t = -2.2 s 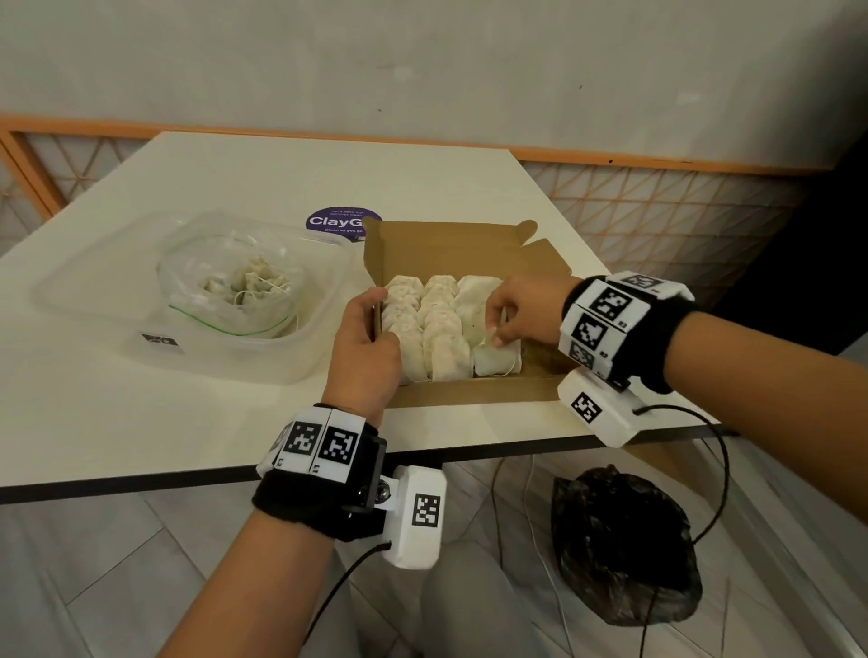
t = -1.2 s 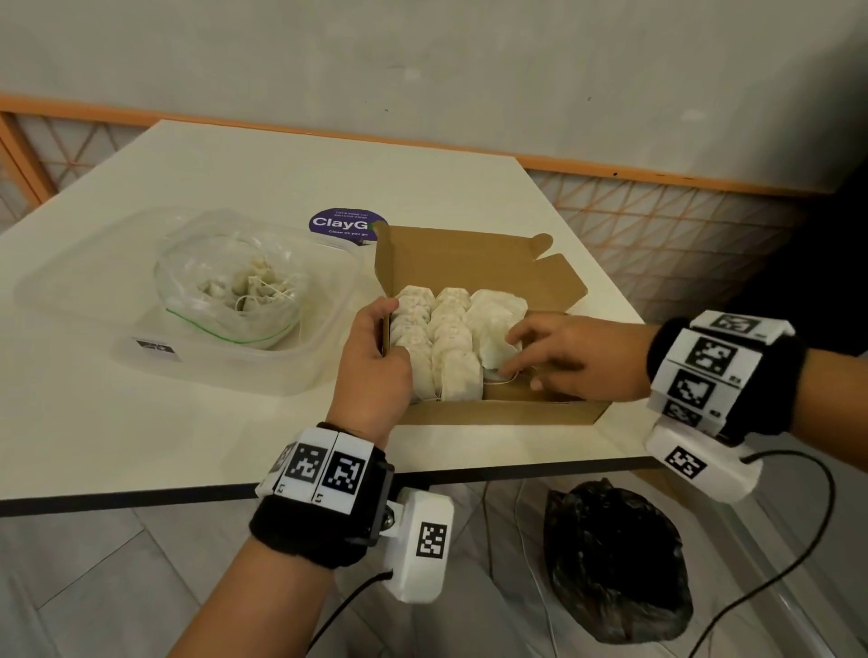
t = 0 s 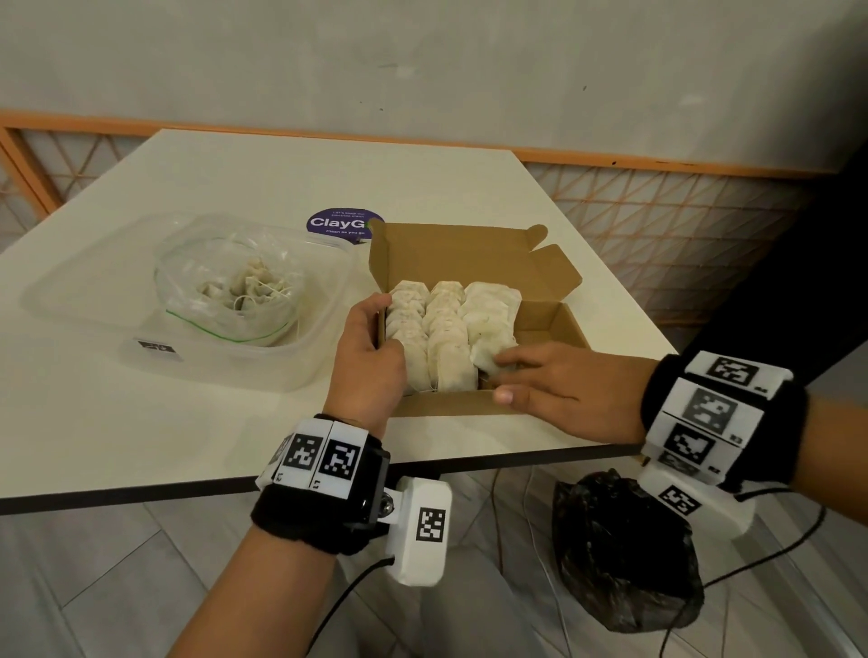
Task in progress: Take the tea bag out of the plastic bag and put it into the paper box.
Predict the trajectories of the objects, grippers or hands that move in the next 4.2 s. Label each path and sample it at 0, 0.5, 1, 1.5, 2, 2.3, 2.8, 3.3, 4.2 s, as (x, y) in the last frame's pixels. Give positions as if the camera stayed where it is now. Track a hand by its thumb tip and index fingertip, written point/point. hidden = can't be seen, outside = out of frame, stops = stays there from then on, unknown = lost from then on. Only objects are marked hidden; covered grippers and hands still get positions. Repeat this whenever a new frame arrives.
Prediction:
left hand: (394, 345)/(395, 295) (392, 346)/(393, 296) (396, 343)/(393, 295) (438, 374)/(404, 305) (450, 367)/(403, 302) (447, 361)/(403, 300) (440, 351)/(404, 299) (435, 350)/(403, 301) (407, 271)/(412, 264)
right hand: (500, 393)/(479, 388) (489, 400)/(485, 380) (477, 387)/(468, 358) (528, 309)/(521, 306) (498, 345)/(519, 354) (494, 328)/(520, 343) (505, 332)/(501, 330) (477, 336)/(511, 352) (517, 300)/(527, 287)

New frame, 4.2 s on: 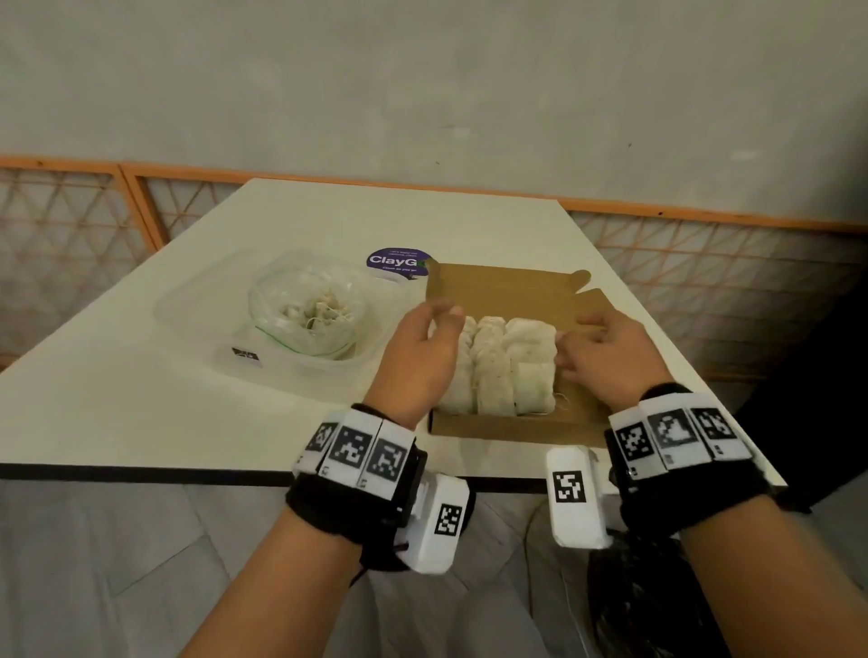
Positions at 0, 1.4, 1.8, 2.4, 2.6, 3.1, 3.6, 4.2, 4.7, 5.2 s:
bunch of white tea bags: (317, 312) (315, 305) (323, 278) (269, 246) (252, 226) (254, 253) (224, 252) (230, 254) (232, 246) (245, 249)
clear plastic zip bag: (308, 307) (316, 322) (328, 322) (311, 314) stops
left hand: (452, 303)/(457, 298) (304, 334)/(319, 283) (331, 287)/(325, 284) (278, 241)/(294, 253) (258, 226)/(272, 226) (263, 245)/(261, 243) (234, 242)/(219, 244) (239, 243)/(226, 243) (238, 245)/(232, 225) (246, 243)/(248, 224)
right hand: (550, 335)/(561, 324) (317, 296)/(332, 289) (323, 281)/(326, 267) (354, 270)/(351, 263) (340, 252)/(336, 244) (319, 326)/(328, 306) (320, 331)/(318, 319) (299, 335)/(298, 324) (288, 340)/(291, 330) (327, 240)/(328, 241)

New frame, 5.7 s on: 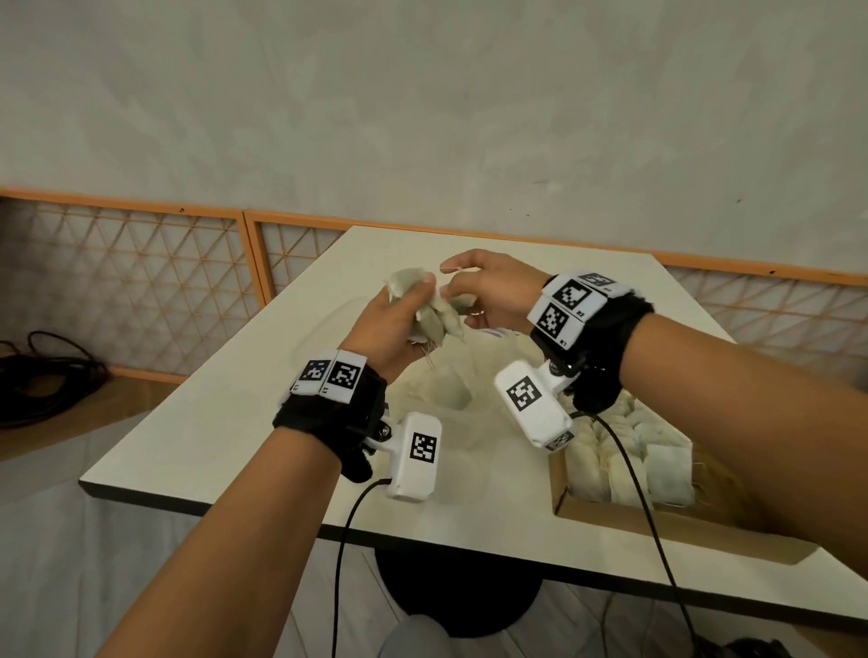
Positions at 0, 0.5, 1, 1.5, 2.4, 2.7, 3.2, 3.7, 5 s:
bunch of white tea bags: (425, 304) (402, 303) (396, 272) (420, 287) (598, 397) (602, 399) (609, 403) (617, 408) (616, 410)
white tea bag: hidden hidden hidden (525, 357) (704, 487) (690, 487) (689, 491) (689, 491) hidden
white tea bag: hidden hidden hidden hidden hidden hidden hidden (697, 397) (707, 487)
left hand: (436, 274)/(451, 301) (395, 285)/(405, 290) (404, 252)/(412, 250) (421, 260)/(418, 247) (598, 373)/(603, 350) (603, 375)/(610, 353) (611, 381)/(616, 358) (647, 382)/(652, 382) (647, 389)/(647, 398)
right hand: (436, 291)/(435, 271) (442, 311)/(444, 289) (425, 327)/(440, 287) (524, 357)/(526, 345) (696, 474)/(688, 469) (684, 474)/(687, 467) (696, 403)/(705, 387) (696, 411)/(712, 408) (698, 467)/(693, 459)

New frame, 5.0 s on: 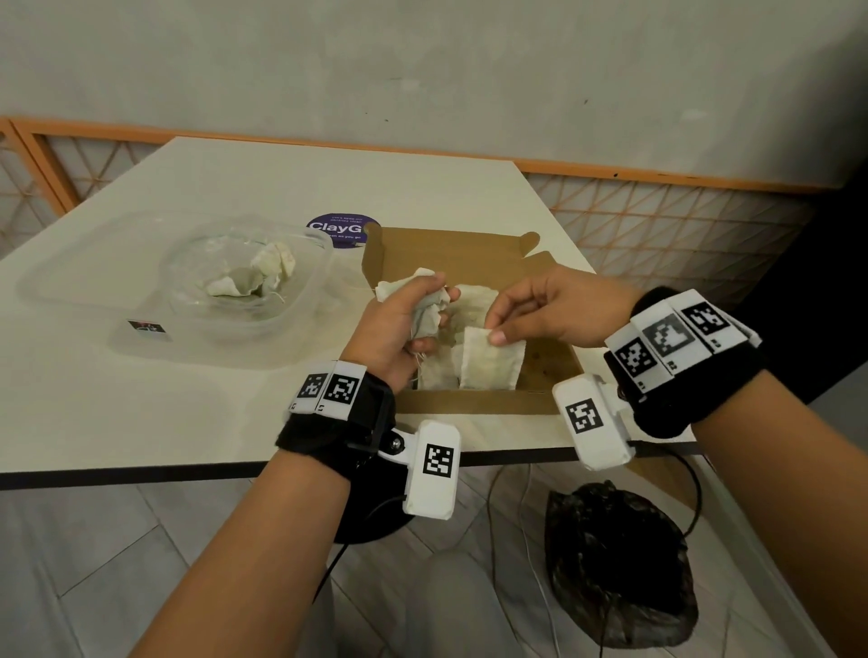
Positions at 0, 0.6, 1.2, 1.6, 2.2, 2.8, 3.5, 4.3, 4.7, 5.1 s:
bunch of white tea bags: (418, 301) (427, 305) (433, 318) (436, 319) (437, 321) (409, 301) stops
white tea bag: (491, 360) (465, 363) (484, 365) (484, 365) (484, 365) (484, 365) (484, 365) hidden hidden hidden
white tea bag: hidden hidden (450, 278) (475, 271) (487, 292) (549, 264) (495, 332) (491, 365) (477, 363) (480, 366)
left hand: (446, 277)/(444, 284) (421, 265)/(448, 283) (417, 239)/(477, 273) (456, 257)/(478, 276) (486, 303)/(481, 295) (411, 265)/(419, 273) (403, 262)/(414, 265) (405, 262)/(414, 267) (406, 262)/(416, 267) (406, 262)/(448, 272)
right hand: (486, 344)/(483, 337) (478, 377)/(468, 376) (460, 281)/(467, 262) (483, 278)/(505, 274) (490, 258)/(491, 271) (559, 239)/(555, 242) (495, 308)/(503, 307) (497, 339)/(512, 315) (479, 375)/(491, 347) (424, 301)/(445, 306)

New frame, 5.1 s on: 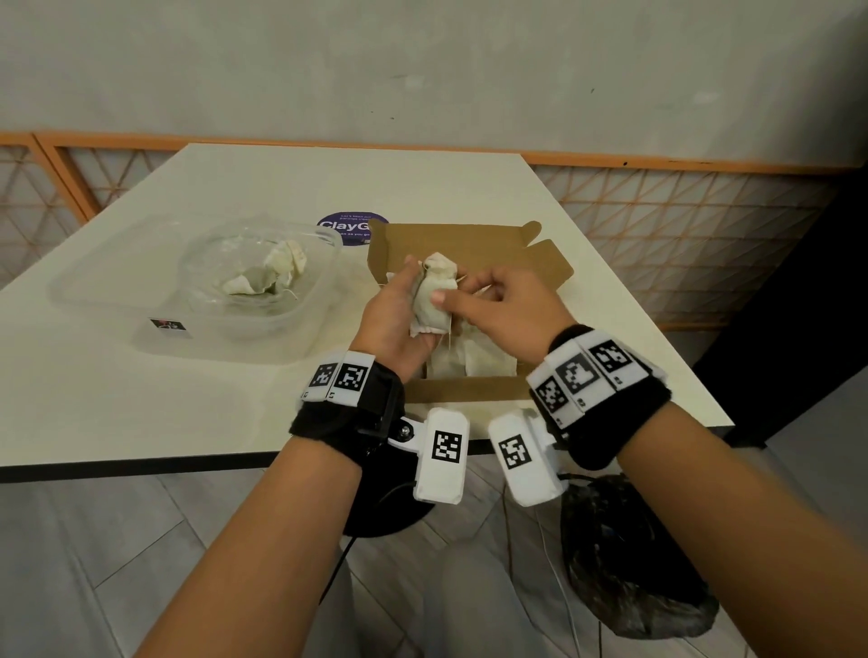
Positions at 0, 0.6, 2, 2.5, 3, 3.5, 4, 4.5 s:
white tea bag: (435, 290) (467, 279) (551, 308) (540, 310) (536, 319) (529, 311) hidden hidden
white tea bag: hidden hidden hidden hidden hidden hidden (449, 302) (485, 275)
left hand: (414, 256)/(455, 264) (463, 269)/(470, 269) (466, 276)/(467, 282) (444, 259)/(449, 268) (430, 257)/(443, 264) (431, 258)/(443, 265) (444, 258)/(460, 272) (480, 278)/(473, 285)
right hand: (432, 293)/(453, 297) (485, 271)/(490, 260) (539, 292)/(539, 288) (535, 294)/(536, 292) (523, 308)/(526, 289) (523, 299)/(512, 288) (449, 307)/(460, 282) (487, 281)/(485, 292)

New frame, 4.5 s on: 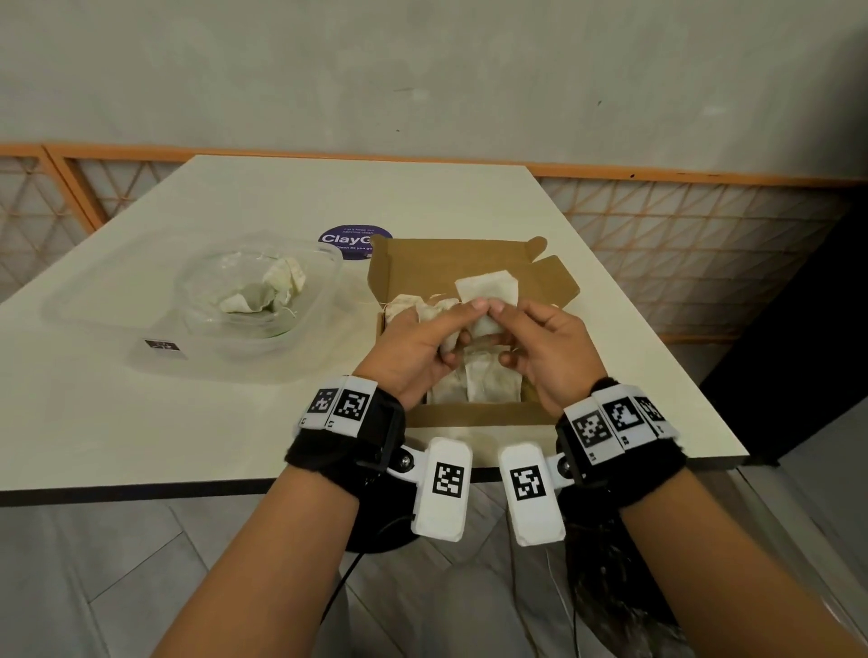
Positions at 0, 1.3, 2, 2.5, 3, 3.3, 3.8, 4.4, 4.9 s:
bunch of white tea bags: (431, 317) (424, 309) (433, 324) (425, 321) (422, 305) (388, 316) (384, 320) (390, 320) (404, 318)
white tea bag: (487, 297) (532, 331) hidden hidden hidden hidden hidden hidden hidden
white tea bag: hidden hidden (459, 324) (492, 315) (485, 326) (481, 332) (445, 367) (438, 371) hidden
left hand: (482, 300)/(475, 307) (466, 299)/(458, 299) (437, 304)/(467, 297) (430, 293)/(464, 289) (467, 306)/(464, 288) (403, 277)/(406, 266) (396, 281)/(401, 267) (400, 283)/(404, 269) (403, 284)/(437, 273)
right hand: (490, 303)/(487, 314) (523, 314)/(522, 308) (471, 302)/(483, 315) (489, 323)/(494, 313) (500, 318)/(491, 306) (478, 320)/(476, 314) (448, 366)/(445, 337) (432, 363)/(426, 334) (413, 306)/(405, 246)

